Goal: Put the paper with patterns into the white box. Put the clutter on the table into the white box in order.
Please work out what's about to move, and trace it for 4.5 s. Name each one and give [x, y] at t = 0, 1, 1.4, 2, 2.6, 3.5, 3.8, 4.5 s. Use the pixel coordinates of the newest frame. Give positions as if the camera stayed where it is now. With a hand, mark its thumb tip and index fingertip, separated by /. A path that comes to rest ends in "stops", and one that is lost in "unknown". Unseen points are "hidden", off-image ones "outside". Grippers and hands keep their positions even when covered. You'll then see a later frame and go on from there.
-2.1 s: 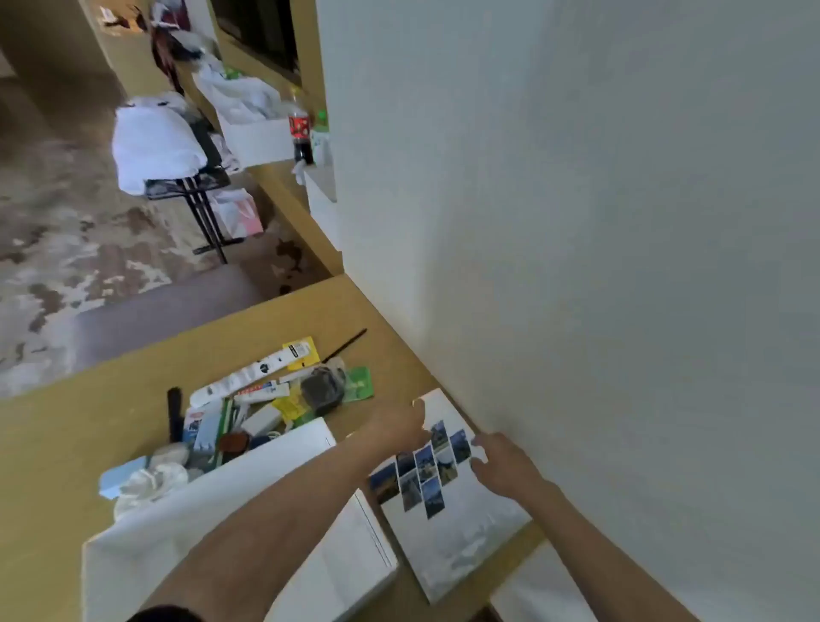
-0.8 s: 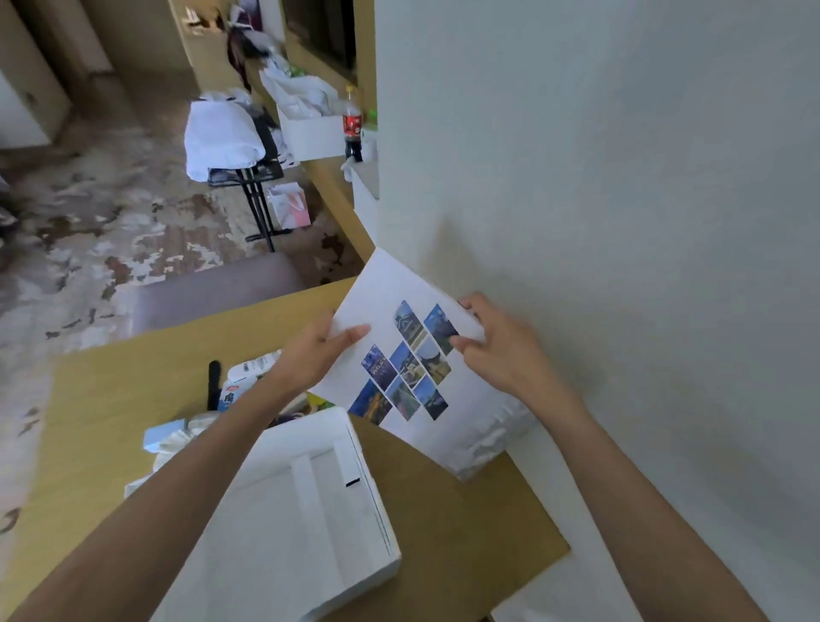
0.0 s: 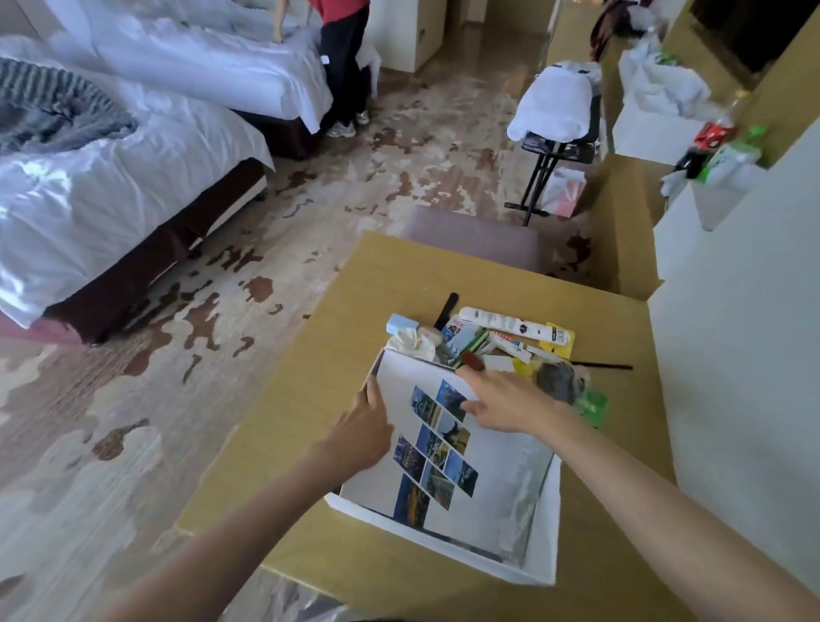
white paper with photo pattern: [446, 455] [443, 485] [437, 480] stops
white cloth bundle: [413, 342] [413, 342] [413, 342] [422, 367] [412, 338] [395, 305] [469, 309] [412, 399]
left hand: [392, 422]/[372, 374] [409, 450]/[434, 426] [447, 328]/[457, 335] [432, 357]/[442, 342] [411, 321]/[410, 320] [366, 288]/[379, 286] [390, 303]/[390, 306] [412, 364]/[423, 346]
right hand: [462, 404]/[466, 384] [459, 453]/[467, 418] [487, 349]/[489, 342] [467, 367]/[464, 347] [448, 361]/[451, 345] [410, 302]/[414, 293] [501, 301]/[502, 298] [407, 381]/[405, 359]

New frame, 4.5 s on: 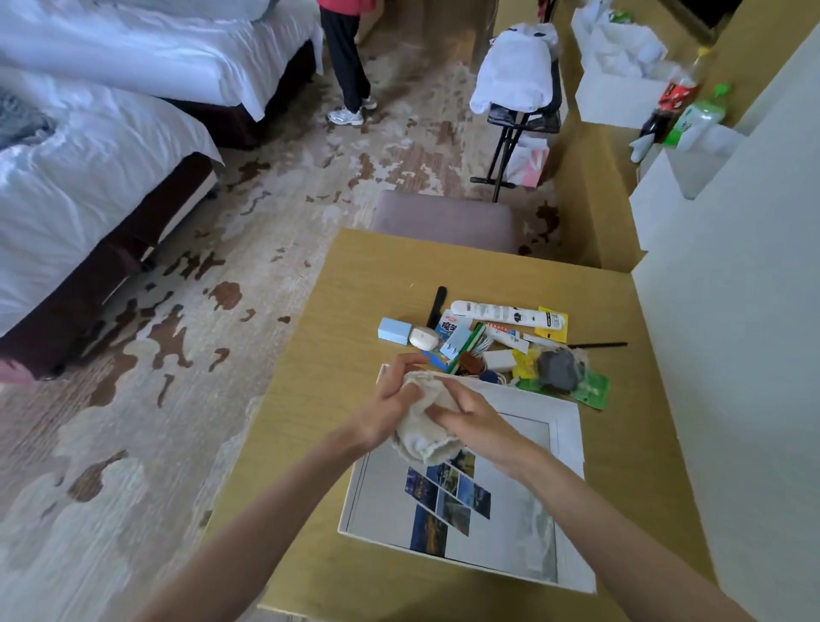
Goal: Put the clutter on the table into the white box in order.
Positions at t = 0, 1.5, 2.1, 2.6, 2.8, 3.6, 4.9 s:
light blue small box: [395, 331] [395, 331] [395, 331] [398, 332] [401, 334] [404, 365] [372, 520]
light blue small box: [455, 341] [455, 341] [455, 341] [457, 338] [449, 345] [471, 362] [405, 526]
left hand: [423, 385]/[430, 361] [404, 432]/[402, 406] [378, 364]/[388, 357] [389, 340]/[393, 319] [392, 341]/[399, 315] [421, 376]/[404, 349] [372, 490]/[372, 495]
right hand: [419, 402]/[413, 377] [434, 436]/[441, 415] [450, 419]/[433, 388] [462, 345]/[460, 329] [445, 347]/[453, 330] [478, 339]/[459, 338] [414, 537]/[415, 524]

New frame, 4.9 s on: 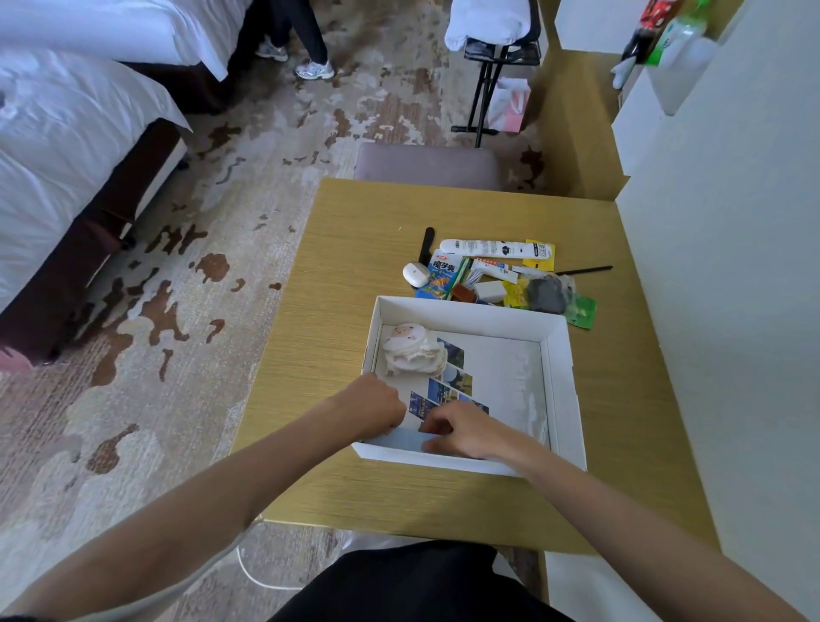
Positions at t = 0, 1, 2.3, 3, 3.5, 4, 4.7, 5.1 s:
light blue small box: [413, 441] [429, 445] stops
coiled white cable: [480, 318] [480, 318] [589, 252] [499, 321] [470, 339] [463, 344] [482, 346] [480, 341]
coiled white cable: hidden hidden [480, 309] [447, 267] [428, 290] [450, 353] [475, 356] [471, 349]
left hand: [379, 409]/[379, 416] [448, 273]/[450, 277] [467, 308]/[462, 300] [431, 272]/[423, 282] [406, 303]/[404, 311] [423, 346]/[418, 342] [469, 349]/[463, 348] [463, 361]/[461, 345]
right hand: [421, 446]/[421, 437] [515, 285]/[510, 277] [589, 276]/[585, 259] [508, 304]/[483, 332] [473, 345]/[473, 346] [475, 361]/[475, 333] [484, 348]/[478, 338] [489, 358]/[485, 341]

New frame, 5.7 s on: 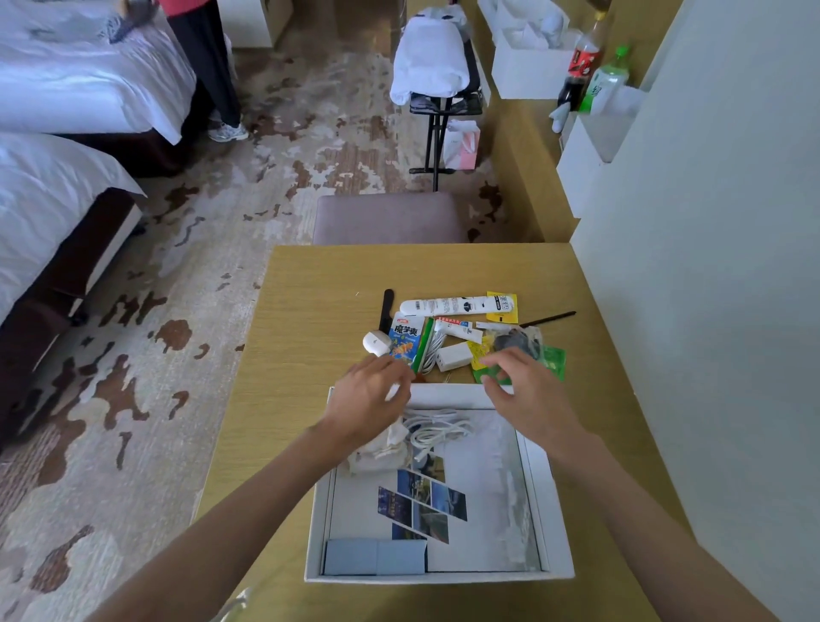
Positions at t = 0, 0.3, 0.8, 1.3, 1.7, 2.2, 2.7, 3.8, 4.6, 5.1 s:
coiled white cable: [433, 349] [433, 349] [432, 352] [419, 350] [458, 334] [435, 460] [435, 464] [432, 472] [422, 457] [430, 462]
long green stick-shaped item: [422, 345] [422, 345] [424, 337] [393, 326] [393, 344] [374, 410] [391, 455] [408, 502] [402, 501] [392, 502]
left hand: [404, 381]/[408, 379] [397, 359]/[399, 354] [430, 349]/[415, 351] [404, 323]/[386, 332] [396, 366]/[390, 365] [375, 433]/[372, 435] [388, 471]/[380, 461] [383, 503]/[385, 482] [375, 484]/[379, 469] [392, 357]/[396, 359]
right hand: [486, 376]/[482, 363] [462, 358]/[455, 348] [457, 337]/[435, 334] [439, 334]/[430, 333] [482, 347]/[477, 333] [464, 485]/[462, 471] [453, 486]/[451, 464] [454, 476]/[449, 462] [440, 472]/[438, 456] [459, 368]/[457, 369]

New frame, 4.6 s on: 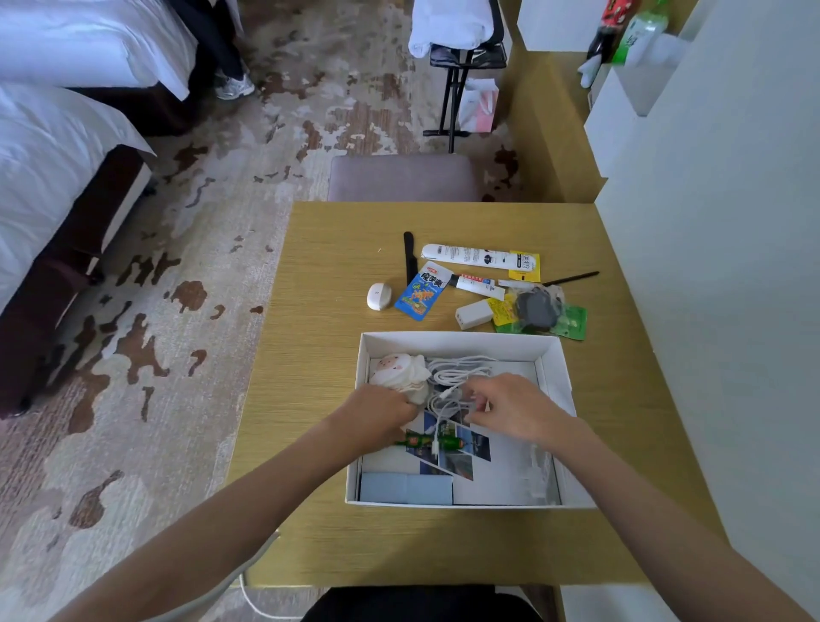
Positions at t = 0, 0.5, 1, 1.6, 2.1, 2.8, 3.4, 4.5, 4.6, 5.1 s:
blue snack packet: [423, 290] [423, 290] [423, 290] [429, 282] [435, 281] [426, 420] [426, 450] stops
white charger block: [473, 314] [473, 314] [466, 313] [503, 297] [507, 405] [472, 484] [476, 489] stops
white earbud case: [378, 296] [378, 296] [378, 296] [378, 296] [378, 296] [378, 296] [378, 296] [386, 294] [383, 286] [410, 323]
left hand: [405, 424]/[408, 411] [422, 305]/[425, 308] [403, 308]/[405, 304] [420, 297]/[402, 280] [422, 295]/[412, 297] [405, 434]/[403, 423] [411, 412]/[420, 398] [401, 298]/[387, 288] [397, 282]/[387, 281] [412, 314]/[423, 307]
right hand: [467, 415]/[465, 401] [490, 315]/[488, 317] [469, 318]/[464, 304] [490, 307]/[501, 290] [493, 420]/[497, 395] [482, 483]/[468, 467] [482, 427]/[473, 414] [478, 288]/[475, 283] [478, 290]/[476, 285] [484, 292]/[483, 293]

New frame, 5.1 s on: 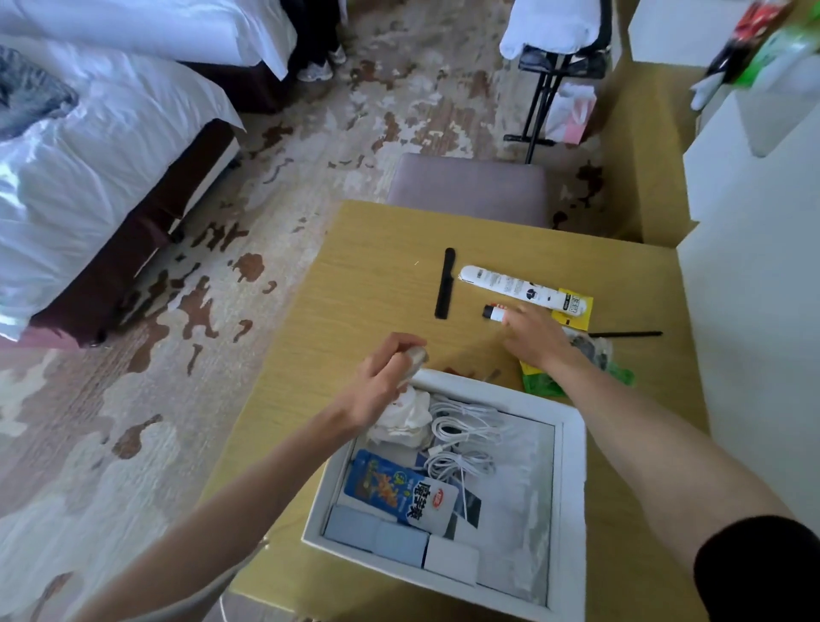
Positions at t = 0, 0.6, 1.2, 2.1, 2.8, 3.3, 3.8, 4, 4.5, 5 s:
white earbud case: [413, 360] [406, 370] [406, 440] [395, 488] [389, 497] stops
white tube with black cap: [497, 314] [488, 319] [514, 481] [466, 482] [483, 502] stops
yellow sachet: [529, 367] [529, 367] [529, 367] [529, 367] [529, 367] [521, 360] [573, 319] [600, 348] [646, 410] [632, 397]
green sachet: [542, 385] [542, 385] [542, 385] [542, 385] [542, 385] [542, 385] [530, 382] [533, 387] [509, 380] [515, 379]
left hand: [411, 355]/[428, 347] [402, 362]/[420, 363] [410, 456]/[427, 432] [382, 498]/[408, 479] [465, 337]/[471, 336] [475, 341]/[476, 344] [534, 363]/[519, 350] [536, 387]/[524, 339] [501, 365]/[501, 366] [503, 368]/[505, 368]
right hand: [515, 332]/[514, 333] [498, 322]/[501, 319] [507, 500]/[514, 480] [465, 490]/[462, 472] [572, 374]/[564, 362] [542, 357]/[510, 328] [588, 323]/[587, 315] [618, 356]/[619, 350] [671, 423]/[666, 415] [652, 407]/[652, 398]

